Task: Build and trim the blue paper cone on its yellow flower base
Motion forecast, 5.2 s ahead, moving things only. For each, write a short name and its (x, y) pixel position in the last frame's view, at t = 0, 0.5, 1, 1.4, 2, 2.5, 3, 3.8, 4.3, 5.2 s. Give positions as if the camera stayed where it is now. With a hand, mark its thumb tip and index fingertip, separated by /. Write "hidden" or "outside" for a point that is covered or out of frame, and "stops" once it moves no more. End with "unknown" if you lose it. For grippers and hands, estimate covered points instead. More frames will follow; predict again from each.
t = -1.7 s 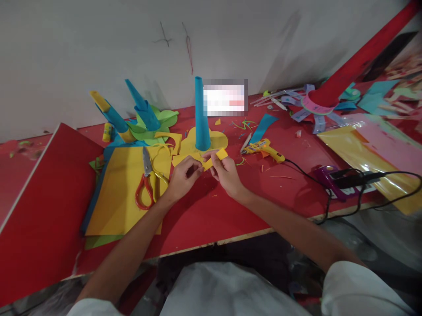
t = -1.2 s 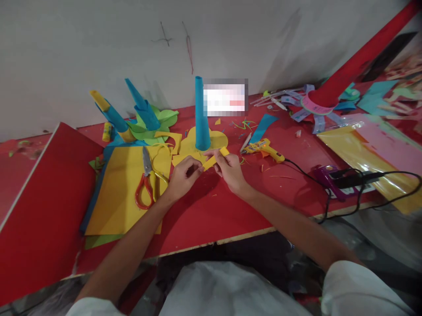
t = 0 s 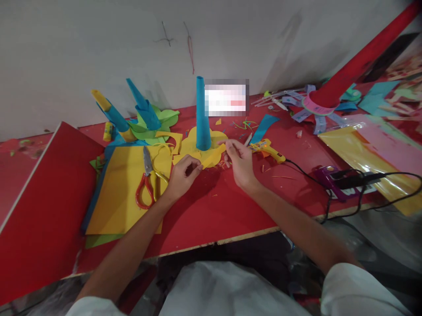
right hand: (228, 141)/(218, 147) (259, 129)/(234, 150) (230, 140)/(226, 126) (238, 138)/(219, 132) (222, 145)/(225, 132) (242, 135)/(234, 157) (220, 145)/(217, 139) (218, 147)/(213, 152) (222, 143)/(217, 149) (215, 150)/(214, 158)

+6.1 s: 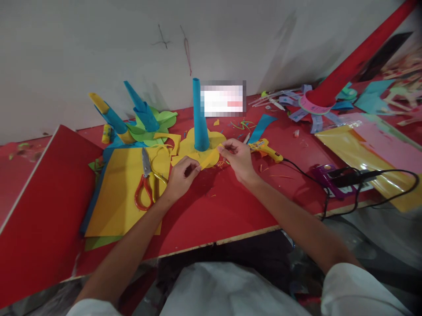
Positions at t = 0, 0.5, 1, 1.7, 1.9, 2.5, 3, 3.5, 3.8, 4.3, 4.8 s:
right hand: (217, 146)/(221, 149) (217, 146)/(225, 148) (211, 154)/(215, 151) (213, 152)/(216, 153) (211, 154)/(211, 152) (211, 154)/(214, 156) (212, 154)/(219, 161) (208, 157)/(209, 158) (206, 158)/(207, 152) (206, 158)/(227, 162) (210, 156)/(225, 166)

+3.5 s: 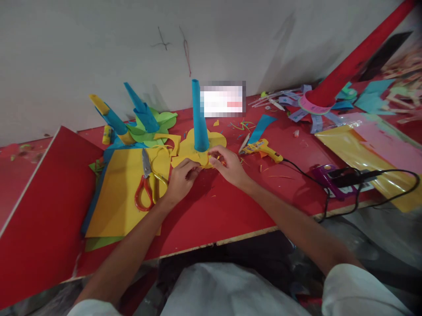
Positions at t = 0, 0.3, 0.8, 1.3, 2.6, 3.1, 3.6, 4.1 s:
yellow paper strip: (204, 162) (205, 162) (206, 165) (208, 165) (200, 152) (185, 160) stops
left hand: (199, 168)/(201, 170) (197, 167)/(201, 168) (200, 169)/(201, 172) (201, 170)/(202, 172) (185, 157)/(184, 165) (173, 160)/(168, 167) (187, 164)/(183, 157) (185, 164)/(184, 161)
right hand: (208, 158)/(209, 158) (206, 158)/(207, 153) (205, 159)/(227, 163) (209, 157)/(225, 167) (220, 146)/(220, 157) (214, 150)/(217, 161) (222, 146)/(220, 144) (216, 156)/(209, 156)

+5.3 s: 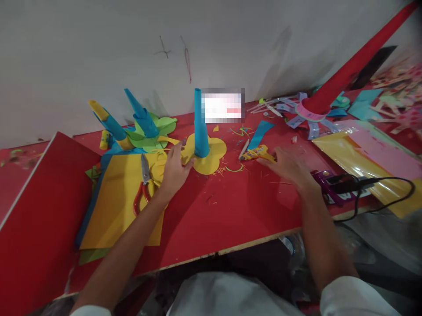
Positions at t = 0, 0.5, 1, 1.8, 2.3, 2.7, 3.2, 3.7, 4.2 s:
yellow hot glue gun: (261, 154) (270, 145) (246, 139) (229, 157) (220, 162) (221, 160) (224, 161) (223, 159) (229, 157)
left hand: (195, 157)/(188, 142) (210, 142)/(202, 128) (186, 160)/(190, 159) (186, 170)/(196, 163) (188, 171)/(197, 164) (187, 171)/(196, 164) (187, 171)/(196, 164) (187, 170)/(196, 164) (167, 160)/(169, 155)
right hand: (260, 159)/(273, 160) (269, 152)/(279, 149) (236, 148)/(245, 143) (222, 163)/(227, 160) (218, 164)/(223, 164) (224, 162)/(225, 162) (227, 163)/(228, 163) (226, 162)/(226, 162) (230, 159)/(231, 160)

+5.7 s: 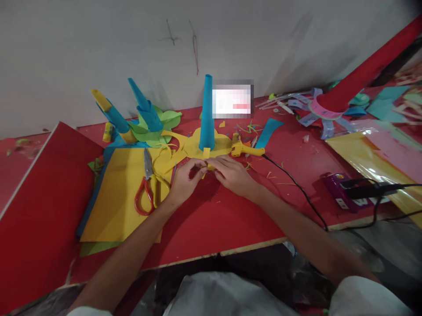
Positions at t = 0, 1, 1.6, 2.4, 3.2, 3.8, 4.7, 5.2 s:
yellow paper strip: (207, 158) (209, 165) stops
left hand: (205, 168)/(206, 168) (209, 180)/(212, 171) stops

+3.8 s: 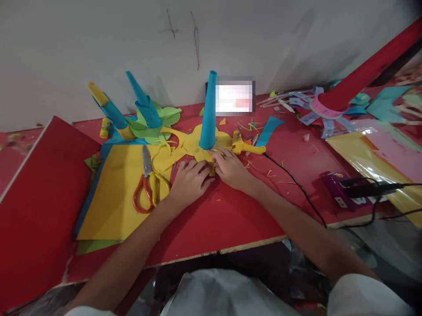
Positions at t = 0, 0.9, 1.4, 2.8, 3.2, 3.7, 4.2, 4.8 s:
yellow paper strip: (211, 164) (210, 163) (210, 163) (213, 165) (223, 162) (230, 158) (235, 143) (233, 137)
yellow hot glue gun: (245, 147) (245, 147) (245, 147) (239, 144) (239, 145) (244, 143) (255, 132) (245, 148)
left hand: (212, 177)/(211, 169) (212, 177)/(211, 170) (212, 177)/(211, 170) (216, 117)/(209, 87) (218, 113)/(213, 91) (217, 123)/(209, 108) (219, 120)/(207, 112) (219, 123)/(207, 115)
right hand: (218, 164)/(207, 155) (215, 166)/(204, 155) (216, 165)/(205, 155) (243, 147)/(235, 146) (247, 152)/(244, 142) (251, 149)/(250, 138) (256, 141)/(256, 130) (241, 153)/(239, 145)

